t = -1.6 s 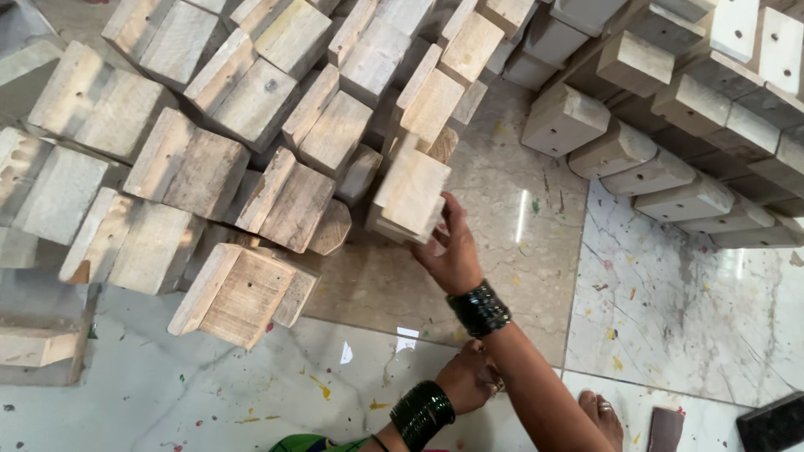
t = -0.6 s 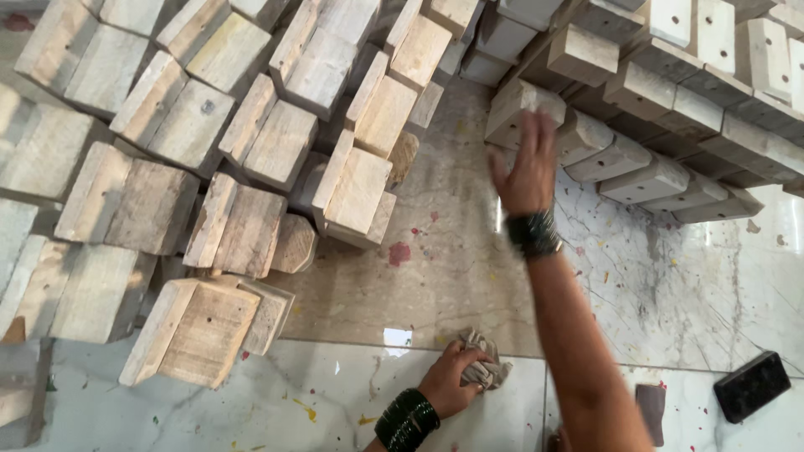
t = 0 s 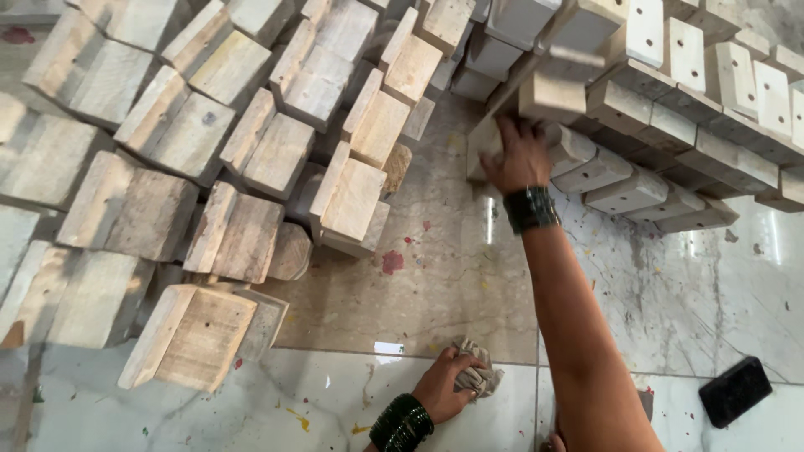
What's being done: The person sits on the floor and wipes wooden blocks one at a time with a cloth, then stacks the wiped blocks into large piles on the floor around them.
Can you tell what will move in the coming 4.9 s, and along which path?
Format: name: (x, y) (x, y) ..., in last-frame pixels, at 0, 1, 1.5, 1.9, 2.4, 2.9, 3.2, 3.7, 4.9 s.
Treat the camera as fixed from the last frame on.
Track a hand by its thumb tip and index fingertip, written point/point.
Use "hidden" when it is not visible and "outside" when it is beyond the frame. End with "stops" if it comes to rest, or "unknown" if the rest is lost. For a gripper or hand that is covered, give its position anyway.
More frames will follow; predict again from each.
tan wooden block assembly: (519, 121) (444, 280) (338, 293) (321, 285) stops
light wooden block assembly: (569, 148) (569, 148) (569, 148) (569, 148) (569, 148) (556, 145) (568, 139) (482, 237) (463, 240)
crumpled beige cloth: (475, 370) (492, 411) (493, 415) (485, 424) (474, 436) (466, 429) (467, 424) (453, 397) (421, 371)
left hand: (472, 395)/(482, 367) (490, 433)/(499, 411) (487, 427)/(496, 407) (482, 429)/(491, 412) (475, 445)/(485, 429) (464, 446)/(474, 425) (464, 439)/(472, 416) (454, 403)/(460, 382) (431, 381)/(425, 355)
right hand: (481, 157)/(498, 115) (456, 315)/(484, 262) (372, 333)/(401, 264) (355, 328)/(390, 261) (379, 321)/(406, 255) (537, 167)/(573, 130) (532, 170)/(554, 134) (450, 270)/(459, 257) (431, 245)/(415, 206)

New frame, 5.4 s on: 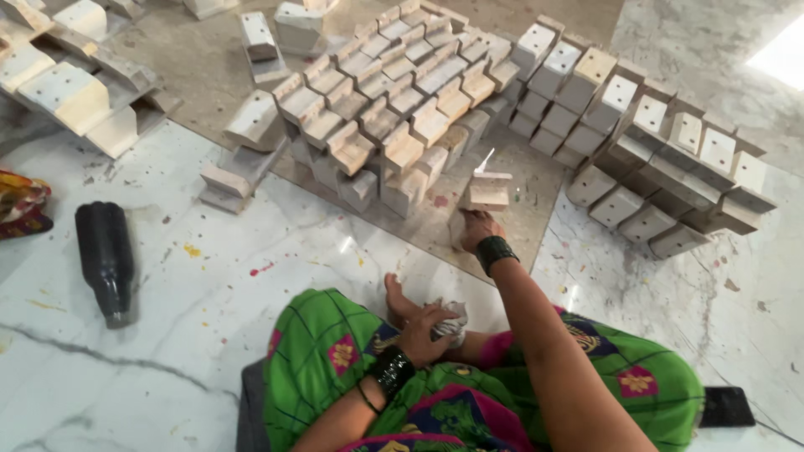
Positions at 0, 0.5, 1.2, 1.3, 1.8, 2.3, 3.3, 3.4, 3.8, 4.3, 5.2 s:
light wooden block assembly: (484, 201) (472, 203) (489, 225) (489, 225) (489, 225) (489, 225) (473, 235) (457, 233) (382, 200) (373, 181) (369, 183)
crumpled beige cloth: (451, 321) (502, 350) (508, 351) (509, 352) (513, 352) (509, 358) (497, 353) (500, 354) (504, 354) (496, 369) (433, 322)
left hand: (453, 335)/(457, 313) (497, 378)/(515, 357) (522, 388)/(541, 370) (523, 389)/(542, 372) (517, 368)/(540, 356) (518, 371)/(540, 352) (492, 369)/(509, 361) (494, 371)/(510, 362) (494, 372)/(511, 364) (504, 378)/(508, 367) (427, 329)/(441, 310)
right hand: (462, 226)/(456, 201) (448, 244)/(442, 206) (465, 267)/(468, 253) (450, 293)/(447, 279) (477, 335)/(489, 331) (494, 338)/(482, 323) (474, 243)/(477, 210) (460, 245)/(462, 212) (387, 231)/(375, 195) (375, 227)/(366, 179) (449, 311)/(431, 303)

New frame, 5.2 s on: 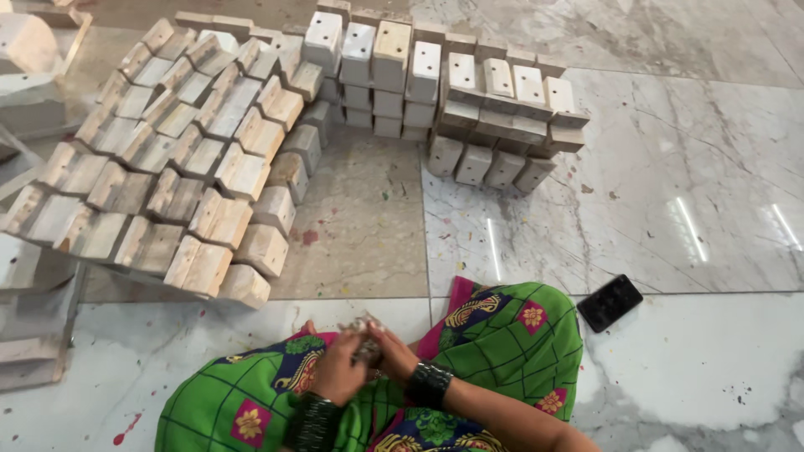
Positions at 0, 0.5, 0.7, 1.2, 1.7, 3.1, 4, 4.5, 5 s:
whitish wooden plank with blocks: (445, 152) (445, 152) (445, 152) (445, 152) (448, 147) (430, 202) (428, 200) (392, 226) (379, 261)
white-gray wooden plank with blocks: (474, 161) (474, 161) (474, 161) (474, 161) (476, 155) (466, 209) (460, 187) (410, 191) (385, 223)
crumpled beige cloth: (366, 343) (327, 306) (325, 310) (306, 312) (297, 312) (308, 298) (306, 306) (308, 301) (317, 295)
left hand: (363, 354)/(367, 329) (325, 324)/(331, 302) (320, 324)/(330, 304) (305, 320)/(309, 299) (296, 321)/(298, 300) (309, 313)/(312, 288) (307, 316)/(309, 294) (309, 311)/(310, 289) (318, 303)/(318, 283)
right hand: (375, 325)/(356, 324) (351, 291)/(358, 253) (381, 230)/(390, 192) (449, 119)/(479, 93) (449, 136)/(476, 107) (418, 247)/(444, 218) (442, 215)/(467, 191) (417, 231)/(420, 198) (409, 256)/(401, 224)

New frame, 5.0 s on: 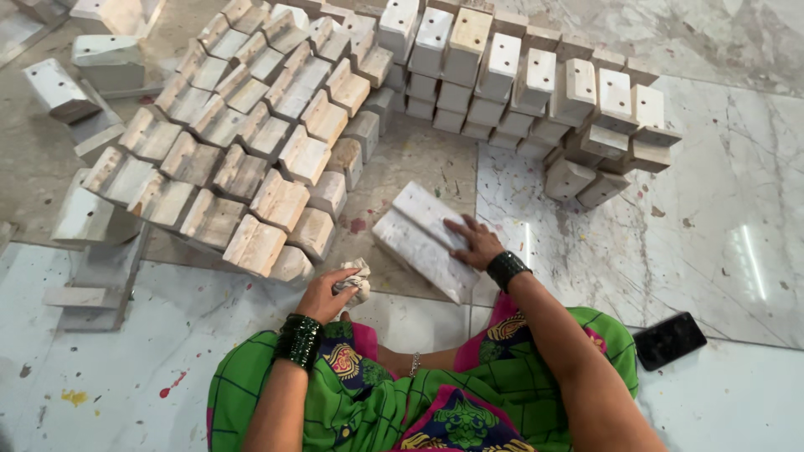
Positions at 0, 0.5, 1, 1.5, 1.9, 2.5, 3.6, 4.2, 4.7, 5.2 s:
whitish wooden plank with blocks: (420, 256) (416, 265) (417, 256) (411, 259) (416, 269) (413, 271) (368, 269) (359, 274) (369, 279) (380, 273)
white-gray wooden plank with blocks: (436, 222) (429, 237) stops
crumpled beige cloth: (354, 281) (360, 280) (360, 273) (358, 271) (353, 268) (399, 320) (389, 264) (392, 268) (418, 280) (419, 283)
left hand: (355, 290)/(356, 270) (362, 287)/(364, 266) (362, 285)/(363, 261) (357, 281)/(359, 258) (335, 269)/(341, 253) (383, 317)/(398, 299) (358, 274)/(354, 243) (323, 252)/(334, 240) (325, 251)/(338, 248) (346, 252)/(348, 245)
right hand: (450, 255)/(445, 221) (443, 275)/(463, 232) (464, 301)/(443, 262) (457, 269)/(453, 258) (423, 234)/(421, 224) (435, 258)/(443, 228) (381, 279)/(387, 254) (378, 271)/(390, 251) (414, 269)/(421, 256) (414, 262)/(415, 250)

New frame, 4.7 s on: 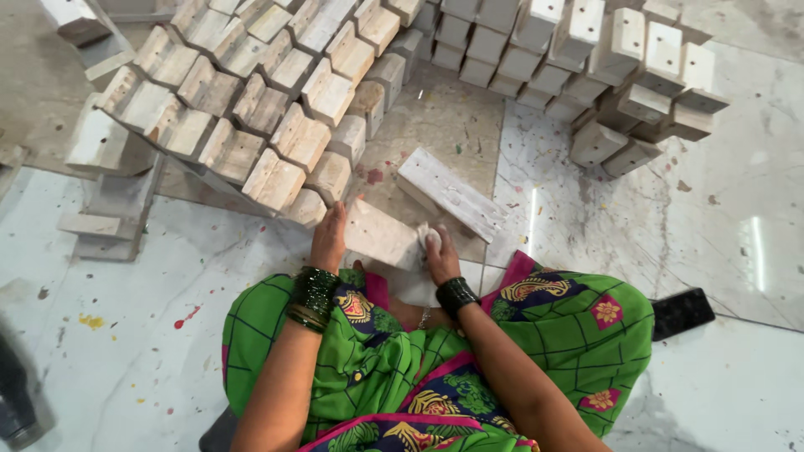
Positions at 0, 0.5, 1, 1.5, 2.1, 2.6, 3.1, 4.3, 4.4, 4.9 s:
crumpled beige cloth: (428, 240) (430, 243) (407, 232) (389, 219) (419, 239) (416, 240) (400, 216) (420, 219) (402, 218) (405, 233)
left hand: (338, 203)/(351, 201) (360, 205)/(362, 197) (349, 206)/(347, 207) (352, 206)/(356, 208) (375, 222)/(375, 216) (381, 220)/(375, 197) (377, 216)/(382, 200) (346, 201)/(356, 189) (349, 205)/(357, 191) (357, 210)/(365, 197)
right hand: (426, 228)/(433, 217) (427, 221)/(428, 209) (414, 236)/(413, 214) (391, 231)/(387, 210) (415, 236)/(414, 218) (406, 242)/(410, 225) (399, 231)/(412, 194) (417, 231)/(434, 200) (391, 229)/(404, 195) (373, 269)/(368, 232)

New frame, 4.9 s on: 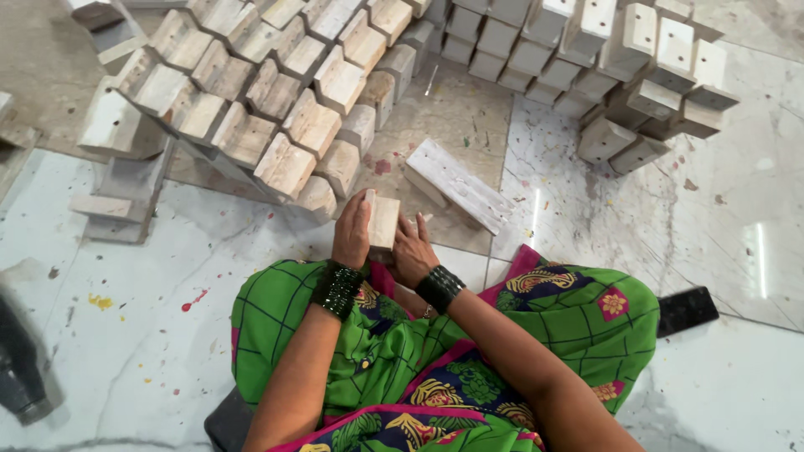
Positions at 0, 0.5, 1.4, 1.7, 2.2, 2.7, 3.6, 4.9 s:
whitish wooden plank with blocks: (382, 225) (361, 218) (351, 215) (358, 219) (362, 222) (401, 217) (402, 228) (393, 212)
crumpled beige cloth: (410, 226) (418, 233) (398, 211) (428, 229) (413, 232) (448, 224) (433, 215) (437, 218)
left hand: (364, 200)/(371, 189) (328, 188)/(342, 175) (306, 181)/(319, 170) (300, 177)/(314, 169) (317, 174)/(329, 167) (365, 189)/(368, 185) (389, 214)/(385, 203) (341, 197)/(343, 189)
right hand: (378, 261)/(373, 224) (423, 244)/(426, 210) (396, 210)/(399, 189) (422, 213)/(425, 197) (410, 209)/(410, 205) (444, 216)/(449, 201) (430, 202)/(434, 184) (428, 231)/(428, 203)

